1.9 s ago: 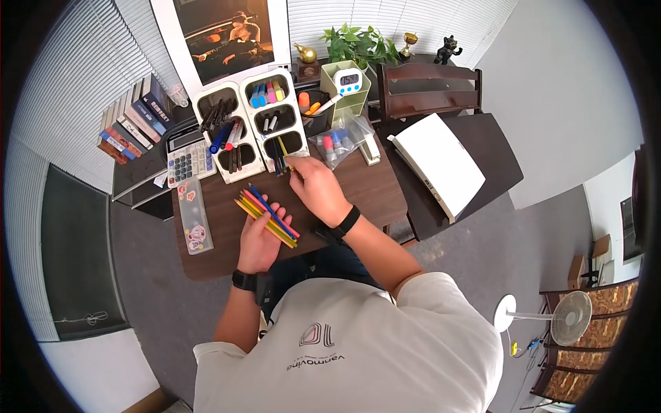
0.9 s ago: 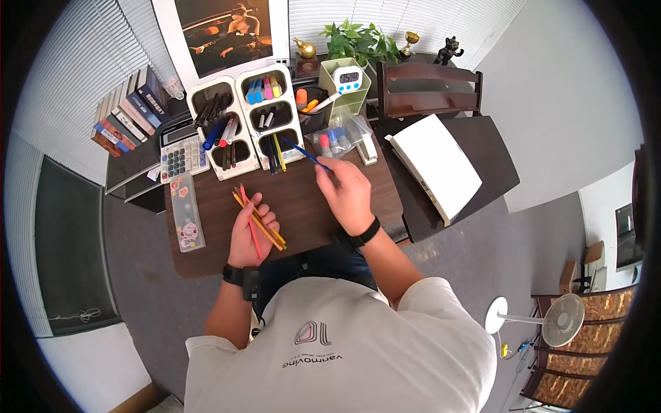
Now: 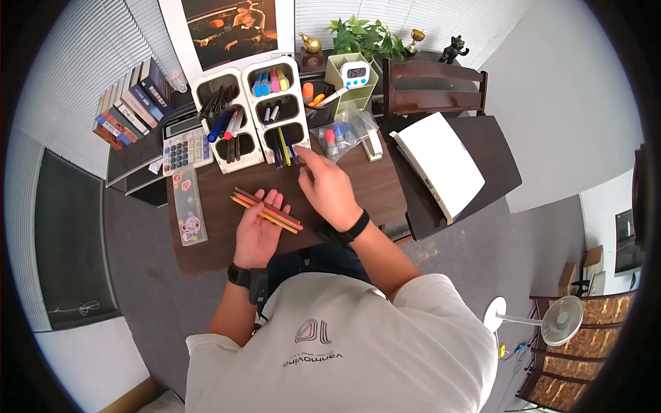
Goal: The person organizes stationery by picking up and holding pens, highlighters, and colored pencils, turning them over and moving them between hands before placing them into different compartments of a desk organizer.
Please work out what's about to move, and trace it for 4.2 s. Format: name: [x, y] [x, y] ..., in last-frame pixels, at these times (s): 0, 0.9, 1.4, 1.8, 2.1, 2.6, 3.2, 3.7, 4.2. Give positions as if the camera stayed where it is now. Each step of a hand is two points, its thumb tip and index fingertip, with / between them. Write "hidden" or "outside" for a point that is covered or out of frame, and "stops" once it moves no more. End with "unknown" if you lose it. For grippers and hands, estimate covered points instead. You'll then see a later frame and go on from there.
bunch of colored pencils: [266, 211] [272, 208] [272, 208] [269, 205] [277, 205] [271, 214] [272, 209] [281, 217] [270, 211]
brown colored pencil: [268, 205] [307, 147] [291, 146] [291, 146] hidden hidden hidden hidden hidden
pink colored pencil: [268, 210] [272, 206] [272, 205] [266, 200] [294, 198] [295, 144] stops
golden yellow colored pencil: hidden hidden hidden hidden hidden [270, 211] [269, 203] [291, 202] [302, 144]
olive green colored pencil: hidden hidden hidden hidden hidden [266, 218] [271, 213] [279, 222] [271, 212]
right hand: [302, 171]/[300, 159] [322, 167]/[325, 155] [297, 168]/[295, 151] [296, 210]/[300, 205] [314, 205]/[316, 197] [303, 166]/[300, 146] [297, 221]/[302, 219] [315, 212]/[316, 204] [311, 166]/[311, 147]

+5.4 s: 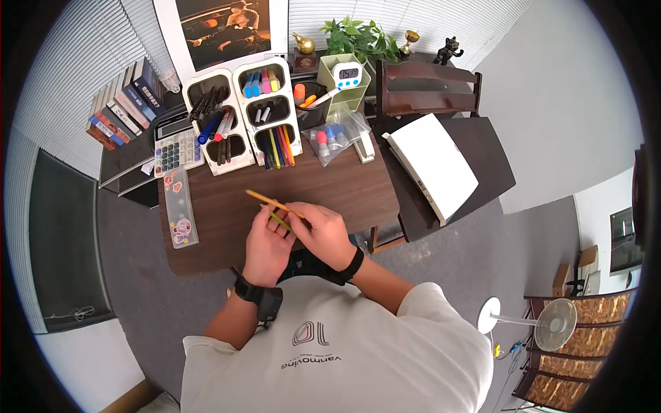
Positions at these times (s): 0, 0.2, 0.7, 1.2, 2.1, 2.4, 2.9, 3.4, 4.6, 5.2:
bunch of colored pencils: [275, 212] [274, 209] hidden hidden [283, 144] [283, 144] [283, 144] [294, 178] [262, 212] [253, 210]
light orange colored pencil: [273, 202] [270, 202] [315, 159] [289, 142] [293, 143] hidden hidden hidden hidden hidden
olive green colored pencil: [277, 219] [276, 213] [301, 198] [295, 206] [279, 157] [267, 139] [272, 148] hidden hidden hidden
left hand: [267, 209]/[277, 201] [274, 212]/[282, 204] [285, 185]/[294, 174] [280, 191]/[288, 183] [245, 192]/[255, 186] [250, 198]/[258, 192] [250, 164]/[266, 163] [279, 187]/[292, 191] [246, 189]/[259, 191] [250, 195]/[254, 182]
right hand: [291, 216]/[291, 208] [291, 216]/[289, 208] [327, 179]/[325, 164] [293, 160]/[294, 142] [293, 181]/[289, 170] [273, 165]/[268, 153] [303, 157]/[302, 144] [297, 203]/[298, 184] [274, 220]/[274, 200] [281, 207]/[281, 195]

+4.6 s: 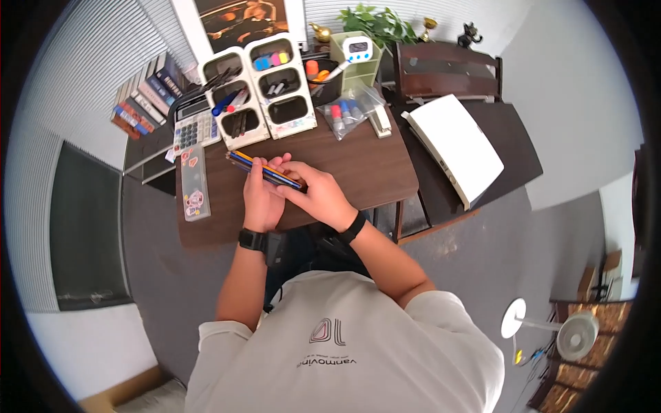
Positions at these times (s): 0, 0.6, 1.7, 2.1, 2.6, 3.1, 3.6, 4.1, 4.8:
bunch of colored pencils: [265, 171] [259, 174] [253, 186] [262, 181] [259, 182] [259, 183] [257, 186] [254, 184] [244, 171]
blue colored pencil: hidden [274, 158] [280, 120] stops
brown colored pencil: hidden hidden hidden hidden [273, 176] [305, 139] [284, 119] [281, 121] hidden
golden yellow colored pencil: hidden hidden hidden hidden hidden hidden hidden [263, 177] [308, 140]
left hand: [256, 159]/[270, 161] [261, 165]/[267, 153] [249, 171]/[260, 165] [258, 177]/[267, 157] [263, 174]/[263, 157] [255, 172]/[265, 160] [256, 172]/[265, 157] [253, 174]/[261, 157] [259, 173]/[257, 166]
right hand: [283, 188]/[284, 168] [290, 176]/[292, 164] [285, 132]/[286, 123] [278, 142]/[283, 132] [291, 194]/[296, 188] [333, 166]/[336, 156] [290, 141]/[289, 127] [284, 197]/[295, 196] [329, 161]/[331, 150]

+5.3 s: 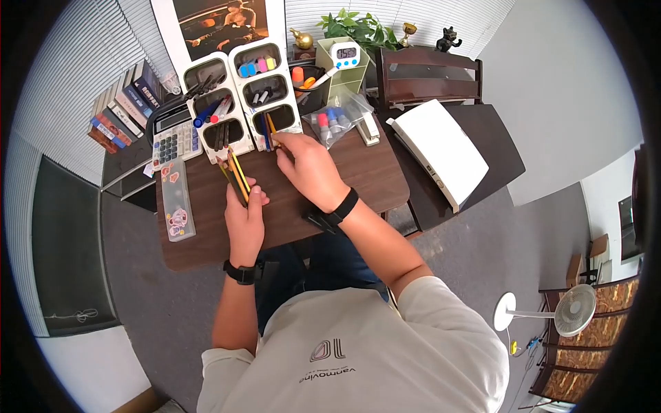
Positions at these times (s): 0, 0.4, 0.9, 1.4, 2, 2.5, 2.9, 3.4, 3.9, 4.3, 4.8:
bunch of colored pencils: [238, 180] [236, 189] [234, 195] [243, 196] [242, 196] [243, 197] [244, 195] [246, 195] [231, 205] [239, 206] [239, 205]
light orange colored pencil: hidden hidden hidden [244, 191] [243, 191] [245, 191] [247, 189] [247, 188] [292, 169] [287, 128] [280, 127]
yellow colored pencil: [240, 176] [242, 185] [284, 177] [276, 131] stops
navy colored pencil: hidden hidden hidden hidden [244, 187] [295, 165] [281, 136] [276, 129] [276, 129] hidden hidden
left hand: [256, 188]/[253, 182] [252, 187]/[258, 184] [236, 187]/[248, 175] [235, 187]/[251, 172] [243, 189]/[247, 175] [228, 191]/[247, 173] [237, 191]/[246, 172] [243, 191]/[245, 177] [221, 188]/[234, 194] [230, 192]/[244, 170] [237, 190]/[244, 172]
right hand: [282, 152]/[277, 135] [282, 203]/[283, 194] [310, 190]/[311, 177] [285, 156]/[283, 136] [275, 203]/[281, 198] [319, 181]/[324, 167] [289, 156]/[290, 137] [281, 191]/[284, 184] [324, 183]/[327, 170] [295, 150]/[295, 133] [276, 214]/[281, 209]

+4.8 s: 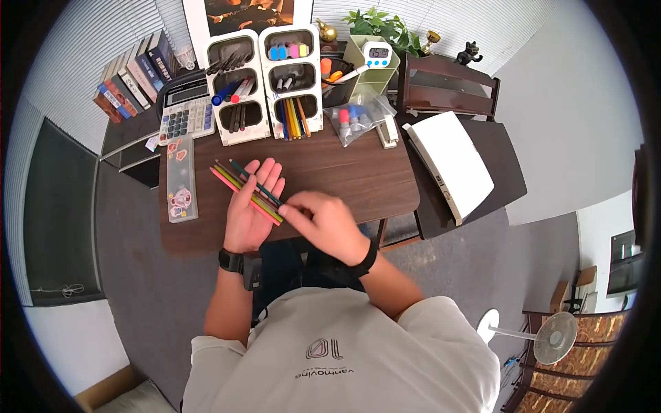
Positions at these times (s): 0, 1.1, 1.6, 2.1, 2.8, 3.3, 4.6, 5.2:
bunch of colored pencils: [249, 192] [259, 179] [258, 180] [260, 181] [264, 181] hidden [298, 119] [298, 119]
pink colored pencil: [245, 196] [256, 181] [258, 185] [258, 183] [262, 182] [255, 181] [320, 116] [315, 118]
olive green colored pencil: [248, 192] [260, 178] [259, 178] [261, 179] [265, 179] [304, 144] [284, 119] [284, 119]
dark green colored pencil: [258, 186] [309, 119] [310, 116] hidden hidden hidden hidden hidden
dark brown colored pencil: [248, 187] [261, 176] [278, 177] [325, 127] [311, 116] [311, 116] hidden hidden
left hand: [250, 176]/[258, 159] [259, 179]/[258, 158] [258, 179]/[262, 161] [260, 185]/[266, 158] [258, 178]/[266, 161] [250, 177]/[262, 162] [257, 176]/[277, 179] [265, 172]/[279, 169]
right hand: [290, 207]/[295, 202] [316, 147]/[314, 124] [301, 196]/[302, 189] [332, 148]/[335, 126] [284, 220]/[283, 198] [325, 164]/[326, 148] [332, 149]/[339, 131] [323, 143]/[329, 123]

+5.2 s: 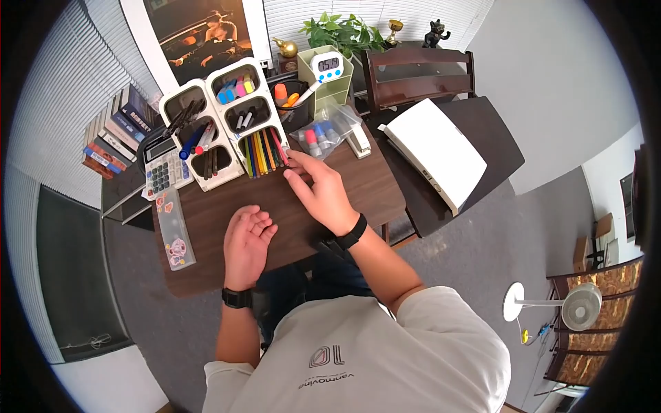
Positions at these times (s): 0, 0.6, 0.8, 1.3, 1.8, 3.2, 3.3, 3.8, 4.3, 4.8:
brown kraft pen: [215, 162] [215, 167] [216, 168] [229, 205] [244, 209] [199, 171] stops
brown kraft pen: [210, 164] [217, 183] [219, 190] [225, 205] [247, 216] [198, 234] [199, 233] [198, 205] [193, 170] [197, 169]
brown kraft pen: [206, 166] [212, 185] [215, 191] [221, 205] [235, 227] [193, 237] [192, 236] [202, 231] [195, 234] [200, 231]
left hand: [241, 213]/[254, 206] [221, 183]/[213, 176] [218, 173]/[213, 160] [210, 231]/[213, 218] [235, 235]/[245, 227] [210, 245]/[217, 242] [211, 245]/[217, 239] [210, 238]/[219, 242] [201, 237]/[212, 245] [208, 235]/[224, 236]
right hand: [288, 174]/[290, 152] [291, 173]/[293, 153] [297, 171]/[300, 156] [269, 232]/[267, 224] [241, 225]/[245, 222] [203, 202]/[202, 184] [206, 230]/[201, 215] [217, 224]/[211, 208] [206, 187]/[202, 172] [222, 247]/[211, 232]

